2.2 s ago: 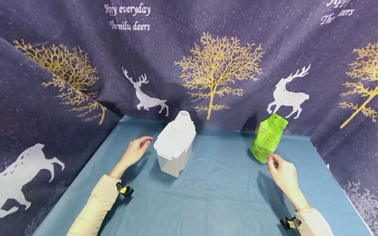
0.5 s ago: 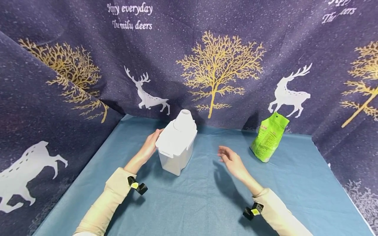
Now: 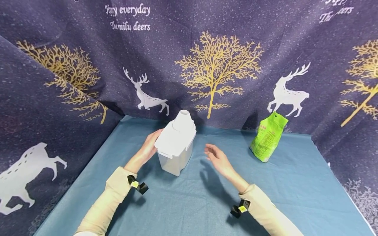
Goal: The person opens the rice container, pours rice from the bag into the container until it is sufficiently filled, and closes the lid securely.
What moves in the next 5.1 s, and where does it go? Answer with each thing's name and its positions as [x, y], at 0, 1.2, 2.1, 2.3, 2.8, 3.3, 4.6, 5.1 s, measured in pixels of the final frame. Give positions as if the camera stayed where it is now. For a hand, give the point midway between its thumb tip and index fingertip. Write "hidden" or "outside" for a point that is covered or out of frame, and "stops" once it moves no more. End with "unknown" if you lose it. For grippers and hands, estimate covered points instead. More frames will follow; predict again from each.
white plastic rice container with lid and cup cap: [175, 143] [175, 143] [177, 144] [178, 144] [181, 146] [186, 149] [200, 157] [204, 159]
left hand: [163, 130] [166, 128] [166, 129] [166, 130] [169, 131] [173, 133] [185, 142] [189, 143]
right hand: [206, 149] [192, 137] [192, 138] [192, 138] [195, 139] [199, 141] [213, 151] [217, 155]

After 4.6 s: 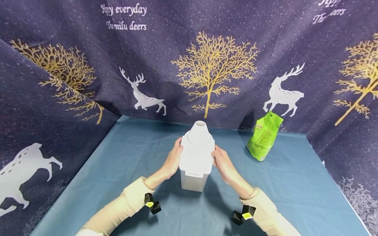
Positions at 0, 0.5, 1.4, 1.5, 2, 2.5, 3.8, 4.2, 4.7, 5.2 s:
white plastic rice container with lid and cup cap: [197, 156] [201, 158] [209, 162] [209, 162] [213, 162] stops
left hand: [181, 142] [185, 143] [193, 145] [193, 145] [197, 145] [198, 145] [198, 141] [200, 138] [204, 137] [203, 137]
right hand: [210, 150] [213, 155] [220, 156] [220, 156] [224, 156] [226, 155] [228, 147] stops

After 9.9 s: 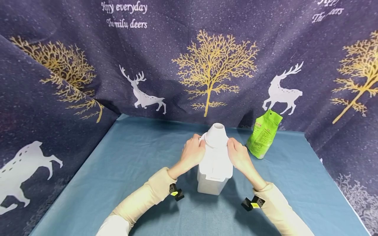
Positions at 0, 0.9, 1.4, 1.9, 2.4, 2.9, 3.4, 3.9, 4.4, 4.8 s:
right hand: [228, 143] [229, 143] [228, 143] [228, 141] [228, 143] [228, 142] [228, 142] [228, 138] [227, 137] [225, 135]

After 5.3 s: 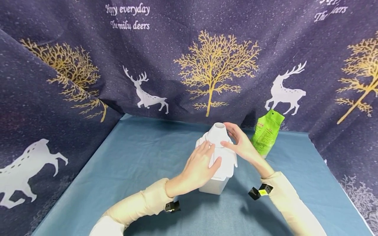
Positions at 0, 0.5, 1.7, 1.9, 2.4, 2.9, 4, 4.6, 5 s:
left hand: [217, 152] [219, 155] [219, 156] [217, 156] [215, 157] [212, 156] [210, 155] [206, 154] [206, 155]

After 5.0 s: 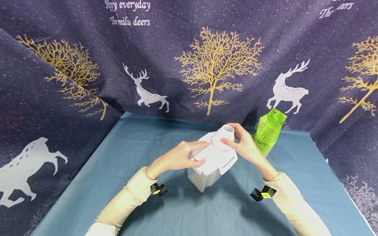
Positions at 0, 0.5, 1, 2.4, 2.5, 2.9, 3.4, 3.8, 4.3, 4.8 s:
left hand: [207, 154] [206, 153] [202, 150] [195, 140] [195, 140] [194, 137] [194, 137] [193, 137] [190, 132] [188, 137]
right hand: [224, 133] [225, 133] [226, 134] [229, 139] [229, 140] [229, 141] [229, 142] [229, 140] [225, 140] [224, 137]

